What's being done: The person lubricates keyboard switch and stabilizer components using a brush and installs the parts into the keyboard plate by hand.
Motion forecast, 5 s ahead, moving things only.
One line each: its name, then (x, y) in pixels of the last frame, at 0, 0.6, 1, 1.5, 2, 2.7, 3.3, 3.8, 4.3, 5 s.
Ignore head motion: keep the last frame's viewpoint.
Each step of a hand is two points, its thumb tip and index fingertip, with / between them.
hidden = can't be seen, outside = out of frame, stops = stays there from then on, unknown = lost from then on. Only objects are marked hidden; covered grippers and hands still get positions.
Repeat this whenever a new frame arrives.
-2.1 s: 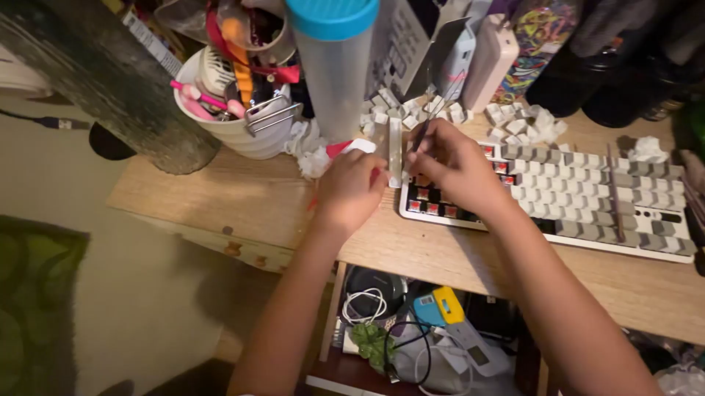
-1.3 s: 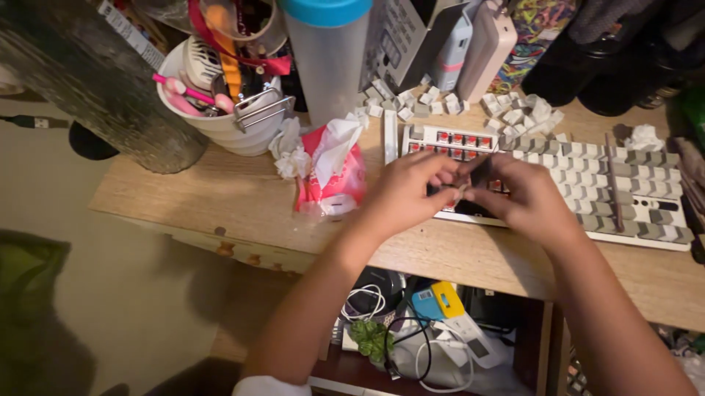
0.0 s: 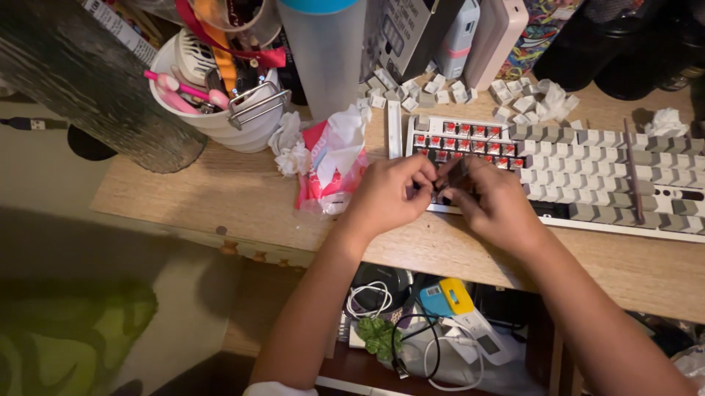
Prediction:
black-handled wire keycap and switch puller: (457, 172) (453, 171) (449, 176) (452, 180) (447, 181) (454, 178) (454, 175) (447, 191) (451, 183) (460, 178)
right hand: (451, 193)/(451, 173) (447, 191)/(448, 171) (452, 194)/(444, 177) (448, 199)/(448, 177) (447, 200)/(452, 179) (452, 198)/(450, 179) (449, 194)/(450, 172) (451, 211)/(445, 179) (444, 201)/(445, 179) (450, 198)/(453, 173)

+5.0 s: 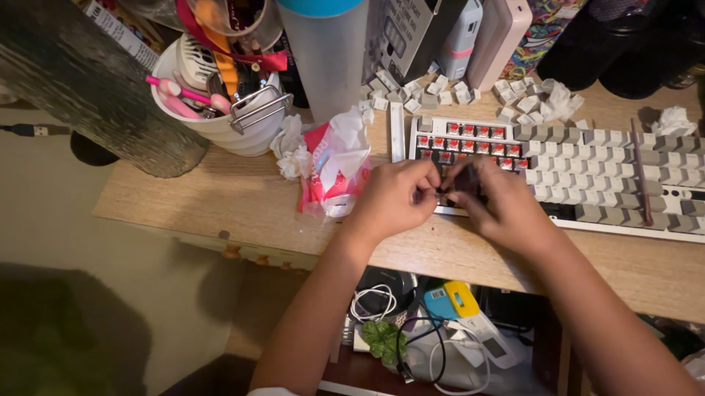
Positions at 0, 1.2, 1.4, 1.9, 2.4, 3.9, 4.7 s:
black-handled wire keycap and switch puller: (465, 178) (487, 172) (480, 172) (555, 130) (596, 178) stops
thin purple brush: (641, 173) (641, 173) (641, 173) hidden hidden (648, 165) (687, 163)
red and white keyboard switch: hidden hidden hidden (463, 180) (599, 186) (520, 170) (524, 174)
left hand: (433, 193)/(433, 183) (434, 192)/(435, 180) (434, 195)/(436, 182) (466, 187)/(453, 182) (591, 181)/(603, 176) (511, 168)/(522, 161) (513, 170)/(526, 163)
right hand: (454, 198)/(457, 173) (468, 191)/(483, 167) (465, 186)/(477, 165) (534, 158)/(546, 139) (642, 191)/(650, 170) (576, 174)/(589, 171) (607, 165)/(647, 157)

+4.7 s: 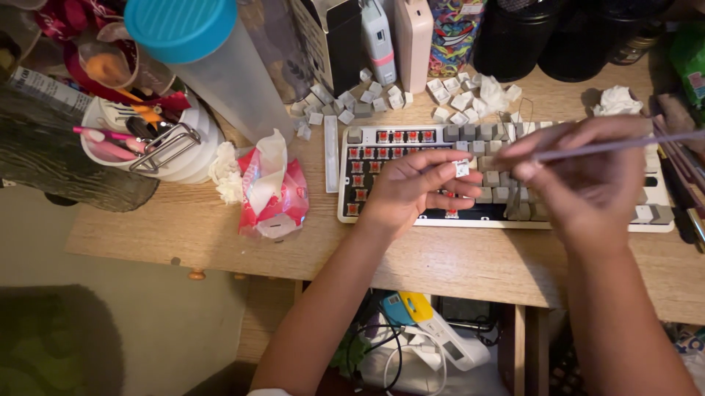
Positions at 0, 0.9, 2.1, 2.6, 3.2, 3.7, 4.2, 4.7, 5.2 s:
thin purple brush: (595, 148) (565, 150) (575, 146) (567, 157) (581, 147) (576, 153) (603, 138) (583, 153) (576, 147)
red and white keyboard switch: (462, 168) (463, 177) (464, 182) (463, 183) stops
left hand: (448, 165)/(466, 156) (457, 187)/(466, 164) (463, 196)/(468, 179) (461, 196)/(469, 176) (464, 200)/(468, 177) (463, 201)/(467, 175) (465, 204)/(469, 180) (466, 196)/(465, 176) (454, 190)/(458, 179)
right hand: (523, 156)/(559, 145) (494, 171)/(501, 173) (498, 179)/(506, 170) (499, 184)/(500, 184) (498, 181)/(510, 173) (492, 180)/(499, 175) (516, 166)/(530, 164) (498, 173)/(504, 176) (496, 172)/(503, 166)

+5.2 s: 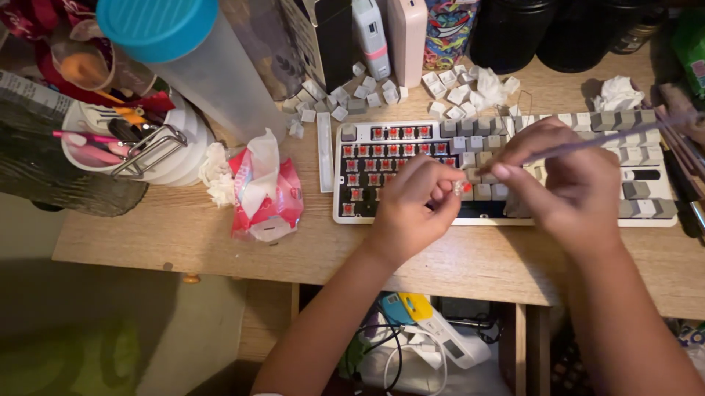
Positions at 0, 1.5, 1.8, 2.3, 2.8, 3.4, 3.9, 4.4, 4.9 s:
thin purple brush: (584, 144) (402, 167) (405, 158) (405, 163) (401, 150) (401, 155) (401, 169) stops
red and white keyboard switch: (462, 188) (354, 150) (354, 151) (355, 150) (354, 149) (352, 147) stops
left hand: (453, 189)/(457, 178) (354, 156)/(349, 143) (355, 157)/(350, 142) (356, 157)/(351, 142) (354, 158)/(349, 141) (352, 155)/(347, 140) (349, 153)/(341, 139) stops
right hand: (498, 171)/(505, 165) (384, 193)/(374, 189) (385, 189)/(378, 183) (390, 189)/(385, 184) (379, 179)/(373, 172) (380, 180)/(373, 175) (377, 186)/(371, 182) (377, 189)/(370, 185) (374, 194)/(367, 188)

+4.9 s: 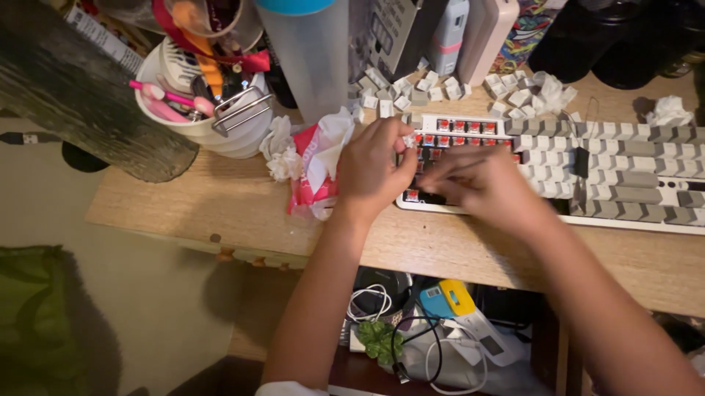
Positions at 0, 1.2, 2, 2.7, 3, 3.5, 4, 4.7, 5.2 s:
thin purple brush: (460, 168) (466, 167) (477, 155) (471, 165) (471, 167) (468, 177) (467, 148) (463, 157) (466, 155)
red and white keyboard switch: (411, 140) (421, 151) stops
left hand: (410, 147)/(406, 132) (422, 159)/(416, 145) (426, 161)/(417, 148) (428, 158)/(420, 146) (427, 160)/(415, 150) stops
right hand: (432, 188)/(426, 182) (447, 190)/(437, 184) (455, 173)/(452, 169) (448, 188)/(440, 188) (449, 193)/(441, 188) (446, 196)/(436, 192) (450, 169)/(445, 163) (444, 187)/(437, 181) (440, 182)/(434, 177)

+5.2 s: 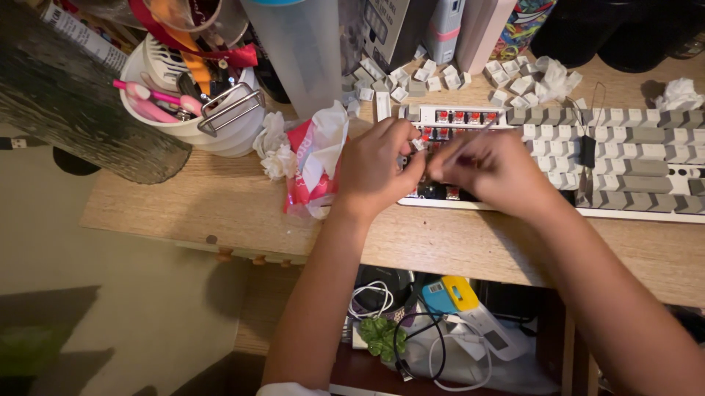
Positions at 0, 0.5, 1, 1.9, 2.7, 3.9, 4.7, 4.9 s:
thin purple brush: (465, 145) (468, 141) (476, 154) (514, 117) (504, 127) (519, 117) (521, 120) (532, 112)
red and white keyboard switch: (419, 143) (419, 142) (419, 144) (427, 155) (430, 159) (429, 158) (432, 157) (438, 158)
left hand: (423, 152)/(412, 140) (422, 150)/(410, 137) (422, 153)/(411, 139) (428, 163)/(424, 151) (427, 164)/(428, 151) (432, 168)/(439, 147) (435, 172)/(440, 132) (439, 174)/(440, 148)
right hand: (438, 174)/(432, 169) (443, 174)/(436, 168) (451, 184)/(443, 180) (459, 143)/(461, 140) (463, 141)/(463, 140) (464, 139)/(468, 139) (468, 145)/(475, 138) (478, 135)/(484, 128)

